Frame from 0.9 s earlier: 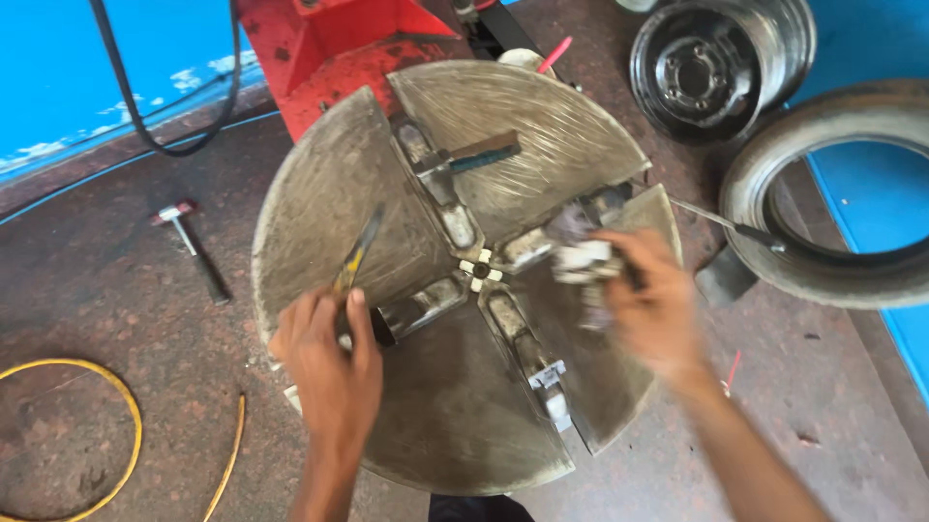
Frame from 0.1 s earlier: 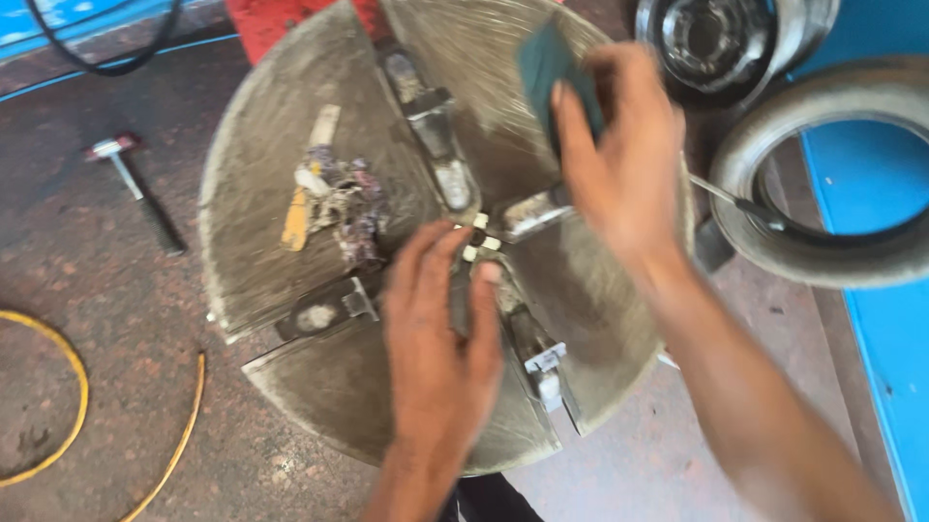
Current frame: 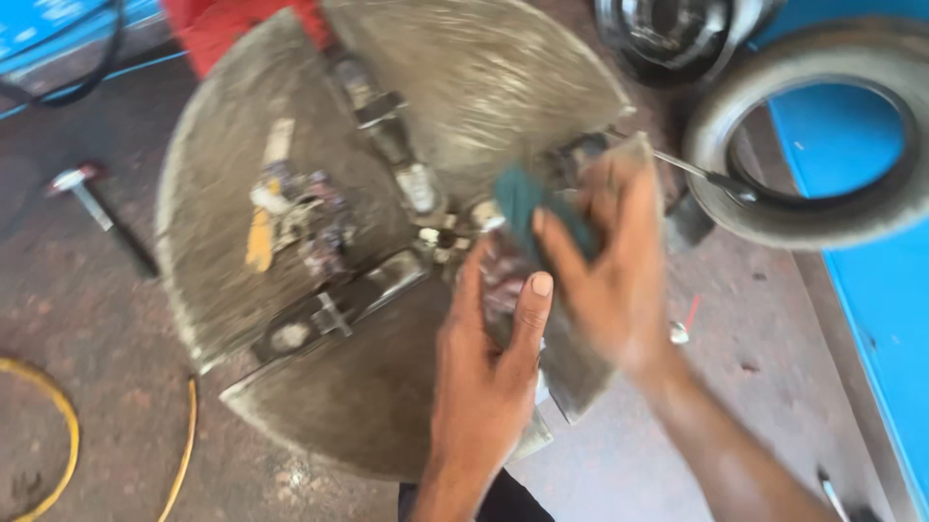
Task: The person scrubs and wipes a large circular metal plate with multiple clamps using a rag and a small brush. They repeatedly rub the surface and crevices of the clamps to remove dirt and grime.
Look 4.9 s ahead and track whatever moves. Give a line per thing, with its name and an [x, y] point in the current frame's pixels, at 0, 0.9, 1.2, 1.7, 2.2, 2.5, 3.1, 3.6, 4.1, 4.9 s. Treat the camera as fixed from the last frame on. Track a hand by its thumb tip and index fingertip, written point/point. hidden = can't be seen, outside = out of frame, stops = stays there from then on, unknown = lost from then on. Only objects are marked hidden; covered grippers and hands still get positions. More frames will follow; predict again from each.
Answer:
teal abrasive scrubbing pad: [540, 212] [589, 289] [615, 199] [560, 299] [564, 324] [556, 355] [611, 208] [595, 273] [606, 301] [622, 174]
left hand: [542, 290]/[508, 253] [524, 349]/[534, 325] [446, 250]/[435, 216] [443, 250]/[430, 212] [442, 248]/[429, 213] [440, 245]/[426, 210] [446, 249]/[434, 214] [442, 241]/[427, 206] stops
right hand: [548, 230]/[594, 187] [544, 354]/[557, 298] [575, 257]/[594, 207] [515, 365]/[546, 292] [528, 373]/[547, 307] [514, 397]/[545, 324] [600, 245]/[603, 204] [587, 314]/[593, 262] [600, 336]/[605, 285] [610, 212]/[619, 169]

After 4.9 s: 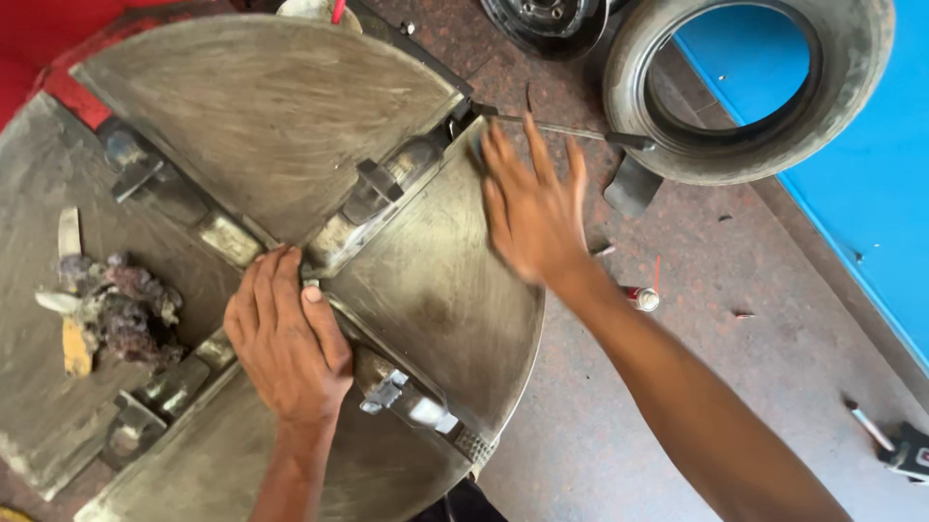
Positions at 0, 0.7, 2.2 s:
teal abrasive scrubbing pad: [493, 148] [481, 133] [500, 170]
right hand: [494, 191]/[489, 144] [481, 174]/[483, 125] [511, 201]/[503, 152]

